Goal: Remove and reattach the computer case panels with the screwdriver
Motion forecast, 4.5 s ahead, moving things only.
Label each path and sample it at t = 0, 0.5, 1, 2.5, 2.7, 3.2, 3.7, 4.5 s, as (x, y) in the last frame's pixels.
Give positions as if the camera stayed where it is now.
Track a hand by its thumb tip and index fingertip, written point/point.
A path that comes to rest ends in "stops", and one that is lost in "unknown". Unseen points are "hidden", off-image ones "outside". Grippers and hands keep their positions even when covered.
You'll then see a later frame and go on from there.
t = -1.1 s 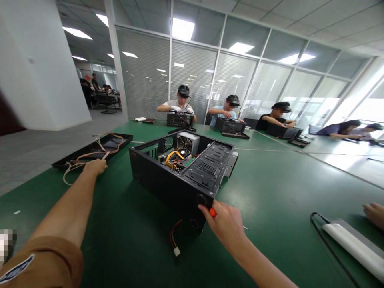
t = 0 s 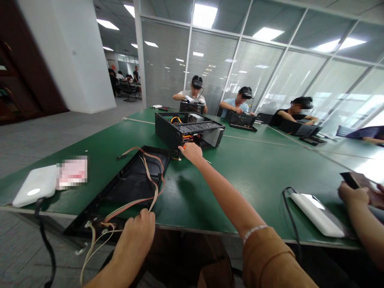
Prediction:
black front panel with ribbon cables: (126, 194) (161, 215) (211, 181) (207, 183) stops
orange and black screwdriver: (187, 149) (209, 213) (235, 203) (195, 142) (194, 143) (194, 144) (190, 143) (189, 142)
right hand: (179, 149)/(185, 149) (203, 214)/(206, 210) (228, 203)/(230, 203) (193, 141)/(194, 138) (191, 142)/(193, 138) (190, 145)/(192, 142) (189, 145)/(188, 141) (185, 144)/(188, 140)

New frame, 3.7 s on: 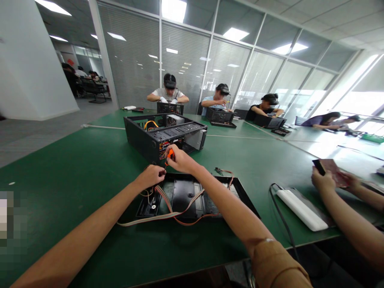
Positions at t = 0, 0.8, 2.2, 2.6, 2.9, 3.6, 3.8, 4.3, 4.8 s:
orange and black screwdriver: (169, 157) (167, 154) (167, 156) (169, 154) (166, 157) (168, 153) (168, 153) (164, 154) (198, 202)
right hand: (168, 160)/(166, 154) (163, 159)/(166, 153) (160, 161)/(165, 156) (165, 158)/(166, 152) (159, 161)/(164, 154) (161, 157)/(165, 153) (162, 158)/(165, 152) (161, 161)/(166, 153) (200, 205)/(200, 202)

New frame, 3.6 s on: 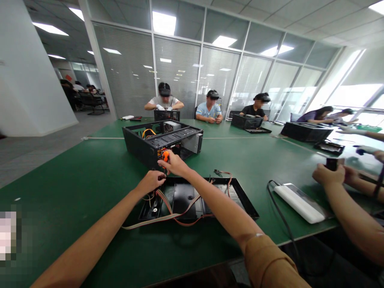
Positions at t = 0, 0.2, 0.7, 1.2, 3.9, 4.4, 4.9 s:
black computer case with orange cables: (162, 142) (162, 142) (162, 142) (162, 142) (168, 127) (170, 122) (167, 118)
black front panel with ribbon cables: (196, 200) (195, 200) (196, 200) (193, 200) hidden (83, 154) (83, 154)
orange and black screwdriver: (166, 158) (165, 159) (162, 160) (196, 202) (166, 135) (162, 129) (195, 189)
right hand: (159, 163)/(163, 158) (160, 164)/(163, 158) (159, 166)/(164, 159) (197, 204)/(197, 202) (163, 132)/(162, 129) (160, 126)/(160, 127) (189, 188)/(188, 186)

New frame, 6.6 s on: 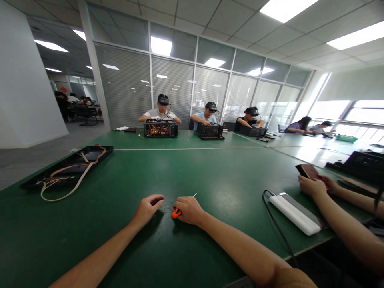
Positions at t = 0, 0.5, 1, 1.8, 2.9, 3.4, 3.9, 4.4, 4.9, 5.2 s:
orange and black screwdriver: (180, 210) (180, 211) (182, 205) (191, 205) (195, 203) (188, 203) (187, 204) stops
right hand: (175, 214)/(176, 210) (176, 215)/(176, 211) (177, 205)/(175, 196) (181, 206)/(184, 199) (195, 191)/(185, 179) (185, 194)/(182, 201) (184, 194)/(182, 204) stops

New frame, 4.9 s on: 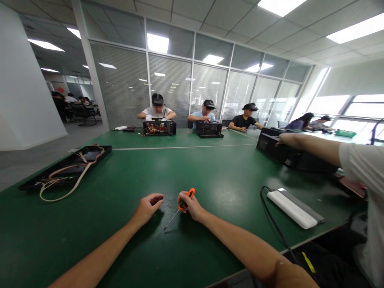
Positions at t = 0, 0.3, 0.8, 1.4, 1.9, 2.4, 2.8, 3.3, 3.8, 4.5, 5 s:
orange and black screwdriver: (184, 203) (184, 203) (184, 196) (184, 198) (184, 198) (184, 198) (184, 198) (185, 199) (187, 190) (180, 193) (178, 193)
left hand: (163, 200)/(164, 197) (163, 201)/(164, 197) (159, 196)/(158, 193) (153, 193)/(153, 188) (136, 187)/(153, 186) (161, 198)/(163, 192) (163, 201)/(164, 197) (164, 208)/(167, 204) (155, 202)/(157, 202) (156, 194)/(158, 193) (155, 192)/(156, 190)
right hand: (180, 194)/(179, 203) (181, 193)/(180, 203) (185, 188)/(181, 196) (184, 189)/(182, 197) (183, 190)/(181, 198) (183, 190)/(181, 198) (183, 190)/(181, 198) (184, 188)/(182, 197) (186, 188)/(181, 191) (182, 197)/(180, 194) (179, 197)/(176, 194)

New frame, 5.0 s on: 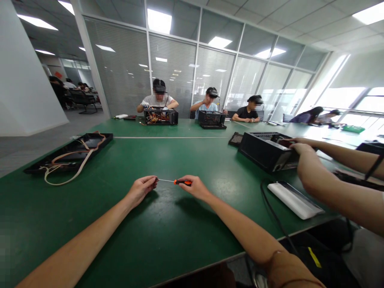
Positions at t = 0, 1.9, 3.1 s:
orange and black screwdriver: (179, 182) (287, 246) (181, 152)
black computer case with dark interior: (270, 151) (206, 158) (115, 173)
black plastic case panel: (236, 139) hidden (181, 144)
left hand: (156, 180)/(157, 178) (211, 150)/(208, 152) (55, 207)/(64, 204)
right hand: (180, 185)/(177, 182) (297, 265)/(275, 246) (183, 155)/(183, 154)

